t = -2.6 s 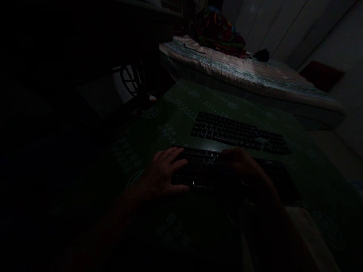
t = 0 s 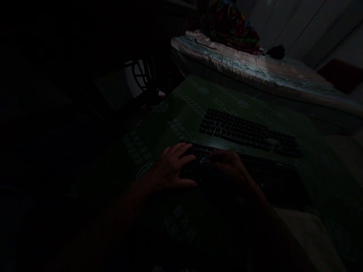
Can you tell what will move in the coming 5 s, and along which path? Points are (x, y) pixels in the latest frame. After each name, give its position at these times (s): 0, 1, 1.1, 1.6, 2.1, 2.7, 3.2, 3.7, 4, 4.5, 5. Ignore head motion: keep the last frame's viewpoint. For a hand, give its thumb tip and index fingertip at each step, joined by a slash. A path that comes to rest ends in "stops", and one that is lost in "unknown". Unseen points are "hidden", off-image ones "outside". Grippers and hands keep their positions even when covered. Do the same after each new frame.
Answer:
small blue cloth with thin tool: (209, 168) (206, 167) (208, 167) (215, 168) (205, 168) (203, 172) (222, 163) (211, 168) (219, 168) (219, 168) (231, 164)
right hand: (210, 163)/(208, 163) (206, 163)/(203, 163) (208, 163)/(206, 164) (214, 164)/(211, 165) (207, 165)/(204, 165) (203, 170)/(199, 171) (220, 157)/(221, 157) (212, 164)/(210, 165) (216, 166)/(215, 166) (217, 165)/(216, 164) (230, 159)/(230, 160)

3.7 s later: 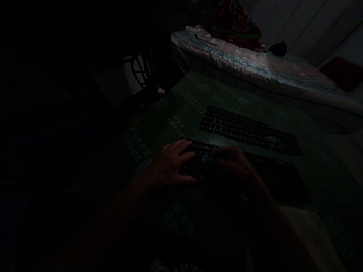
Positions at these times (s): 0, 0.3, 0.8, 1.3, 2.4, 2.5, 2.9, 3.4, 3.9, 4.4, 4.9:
small blue cloth with thin tool: (211, 165) (219, 165) (218, 165) (231, 161) (237, 167) (238, 167) (236, 167) (237, 168) (231, 164) (230, 164) (227, 161)
right hand: (211, 161)/(209, 162) (216, 163)/(215, 163) (217, 162)/(216, 161) (230, 156)/(229, 157) (235, 163)/(235, 163) (236, 161)/(236, 161) (233, 162)/(233, 162) (234, 163)/(233, 163) (232, 157)/(232, 159) (229, 158)/(229, 160) (229, 156)/(229, 157)

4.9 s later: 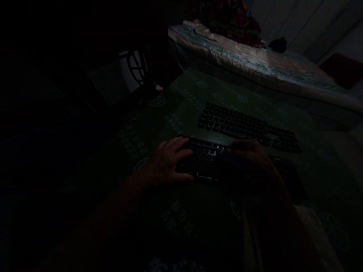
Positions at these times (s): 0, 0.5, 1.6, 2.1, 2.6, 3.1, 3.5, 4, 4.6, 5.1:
small blue cloth with thin tool: (225, 159) (222, 159) hidden (218, 158) (216, 161) (212, 158) (210, 158) (207, 156) (202, 160) (201, 154)

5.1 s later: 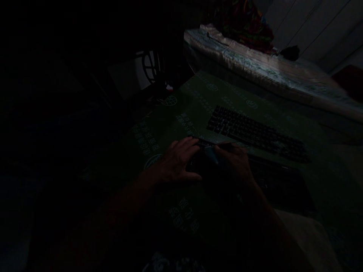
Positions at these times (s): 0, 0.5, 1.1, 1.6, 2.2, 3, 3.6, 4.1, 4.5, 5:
small blue cloth with thin tool: (211, 155) (206, 157) (200, 156) (196, 157) (197, 153) (189, 152) (185, 156) (185, 157) (189, 157) (217, 162)
left hand: (199, 179)/(201, 150) (197, 180)/(198, 143) (194, 178)/(193, 141) unknown
right hand: (213, 148)/(214, 152) (207, 150)/(209, 154) (202, 150)/(203, 152) (199, 150)/(202, 155) (199, 146)/(201, 150) (192, 144)/(193, 146) (186, 149)/(184, 149) (186, 149)/(184, 150) (196, 149)/(193, 151) (218, 157)/(215, 158)

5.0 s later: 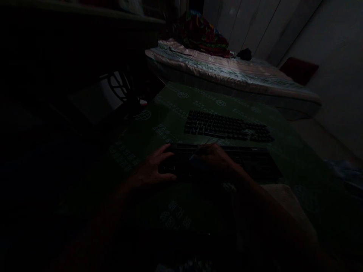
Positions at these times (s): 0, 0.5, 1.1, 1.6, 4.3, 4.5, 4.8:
small blue cloth with thin tool: (197, 162) (200, 164) (194, 169) (199, 169) (205, 175) (203, 168) (201, 172)
left hand: (175, 177)/(175, 156) (176, 174)/(174, 156) (175, 166)/(173, 154) (174, 162)/(170, 151) unknown
right hand: (196, 157)/(195, 158) (199, 160)/(198, 162) (195, 166)/(192, 167) (201, 165)/(198, 166) (204, 173)/(204, 174) (203, 166)/(202, 167) (202, 167)/(200, 167)

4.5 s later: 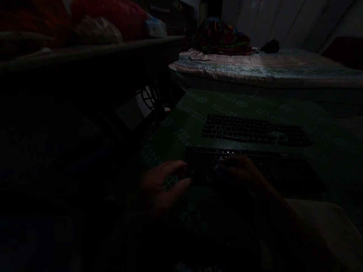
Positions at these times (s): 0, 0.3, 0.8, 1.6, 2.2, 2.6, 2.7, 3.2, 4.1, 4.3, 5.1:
small blue cloth with thin tool: (222, 171) (220, 175) (219, 179) (208, 176) (205, 176) (201, 175) stops
left hand: (189, 182)/(188, 164) (196, 184)/(193, 162) (197, 183)/(192, 161) (196, 182)/(192, 161) (195, 183)/(192, 161) (193, 183)/(192, 161) (193, 183)/(192, 161) (193, 183)/(192, 161) (192, 183)/(193, 161) (192, 183)/(192, 161) (188, 180)/(190, 160)
right hand: (221, 169)/(220, 170) (220, 170)/(218, 170) (217, 173)/(216, 174) (209, 173)/(209, 177) (205, 175)/(204, 180) (202, 173)/(201, 177) (201, 172)/(198, 175) stops

